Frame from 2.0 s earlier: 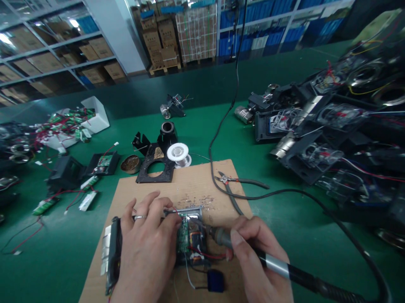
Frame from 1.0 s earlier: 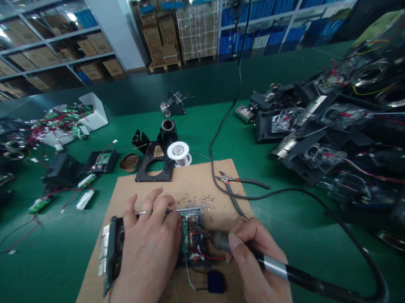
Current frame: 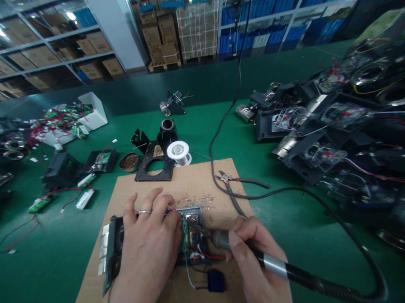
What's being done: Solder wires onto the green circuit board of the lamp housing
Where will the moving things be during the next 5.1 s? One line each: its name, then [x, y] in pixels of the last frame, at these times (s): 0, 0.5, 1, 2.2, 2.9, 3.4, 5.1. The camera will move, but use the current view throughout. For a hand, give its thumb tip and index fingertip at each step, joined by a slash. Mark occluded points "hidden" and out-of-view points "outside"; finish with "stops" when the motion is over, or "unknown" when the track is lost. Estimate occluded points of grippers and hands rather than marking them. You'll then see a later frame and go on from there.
left hand: [175, 217]/[179, 220] [175, 218]/[180, 220] [174, 216]/[179, 221] [175, 216]/[182, 220] [176, 217]/[181, 220] [176, 217]/[180, 221] [161, 231]/[168, 224]

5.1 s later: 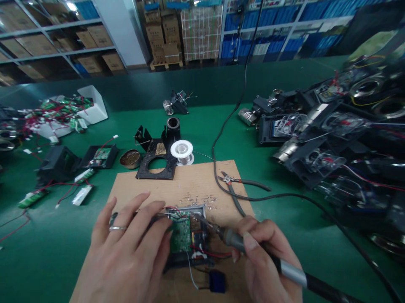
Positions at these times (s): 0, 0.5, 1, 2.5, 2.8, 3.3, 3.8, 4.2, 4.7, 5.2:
soldering iron: [275, 262] [275, 263] [274, 272] [266, 262] [267, 263] [267, 262] [268, 263] [269, 263] [271, 263] [276, 266]
right hand: [248, 231]/[251, 253] [249, 230]/[250, 249] [247, 236]/[248, 258] [241, 235]/[243, 255] [240, 234]/[241, 254] [243, 234]/[247, 257] [240, 233]/[244, 254] [244, 234]/[244, 256] [244, 233]/[245, 254] [248, 236]/[249, 256]

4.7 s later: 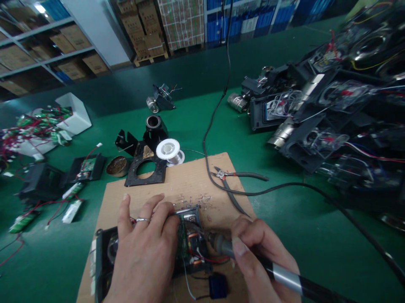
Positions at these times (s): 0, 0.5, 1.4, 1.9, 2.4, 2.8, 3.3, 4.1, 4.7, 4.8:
soldering iron: [269, 268] [274, 274] [252, 164] [186, 103] [159, 114] [151, 117] stops
right hand: [239, 235]/[241, 257] [242, 240]/[244, 261] [238, 140]/[245, 167] [164, 91]/[173, 106] [141, 115]/[160, 112] [236, 205]/[233, 205] [193, 231]/[188, 227] [184, 243]/[194, 234] [183, 245]/[185, 245] [182, 247]/[182, 248]

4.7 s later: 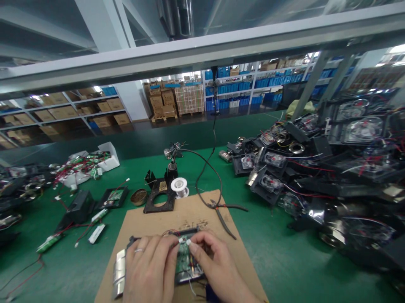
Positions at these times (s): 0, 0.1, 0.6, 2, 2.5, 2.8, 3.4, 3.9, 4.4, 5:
black lamp housing with metal cap and green battery: [125, 266] [125, 266] [125, 266] [125, 266] [142, 259] stops
left hand: [173, 250]/[176, 243] [172, 255]/[176, 250] [172, 263]/[172, 277] unknown
right hand: [190, 243]/[189, 251] [189, 245]/[188, 253] [182, 256]/[188, 271] [214, 227]/[205, 222] [209, 232]/[201, 228] [209, 235]/[203, 230] [219, 226]/[215, 251] [222, 235]/[218, 253] [218, 238]/[216, 230] [214, 239]/[213, 239]

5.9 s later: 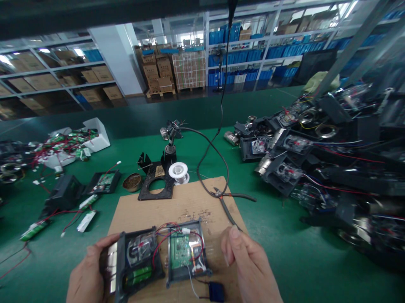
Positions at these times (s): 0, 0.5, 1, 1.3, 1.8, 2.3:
black lamp housing with metal cap and green battery: [137, 260] [136, 260] [129, 270] [123, 278] [111, 290] outside
black housing cover with green circuit board: [187, 251] [187, 251] [187, 251] [187, 251] [174, 244] [137, 259]
right hand: [228, 230]/[224, 260] [231, 229]/[228, 262] [228, 270]/[205, 212] [211, 285]/[195, 215] [170, 287]/[160, 201] outside/[107, 212]

